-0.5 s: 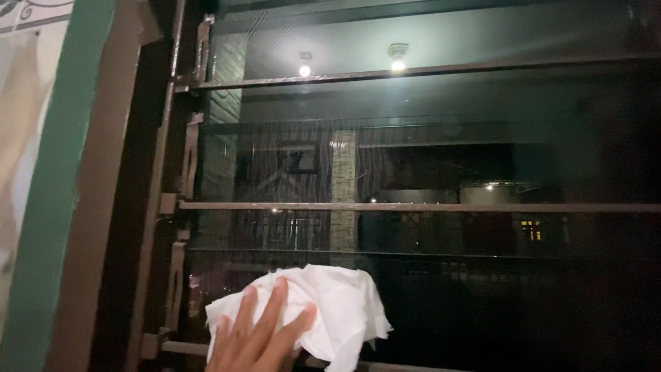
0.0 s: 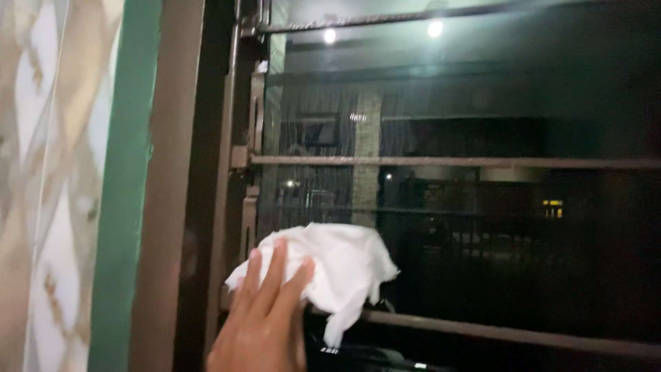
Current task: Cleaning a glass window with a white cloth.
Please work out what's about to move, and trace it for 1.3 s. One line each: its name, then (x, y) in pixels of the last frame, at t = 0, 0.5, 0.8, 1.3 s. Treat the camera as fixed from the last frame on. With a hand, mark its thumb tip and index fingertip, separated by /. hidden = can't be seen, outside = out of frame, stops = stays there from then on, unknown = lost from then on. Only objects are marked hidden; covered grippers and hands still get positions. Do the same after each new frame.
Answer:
white cloth: (315, 271) (370, 239) (362, 240) (363, 249)
left hand: (300, 308)/(305, 262) (378, 282)/(371, 240) (345, 297)/(347, 243) (356, 314)/(368, 253)

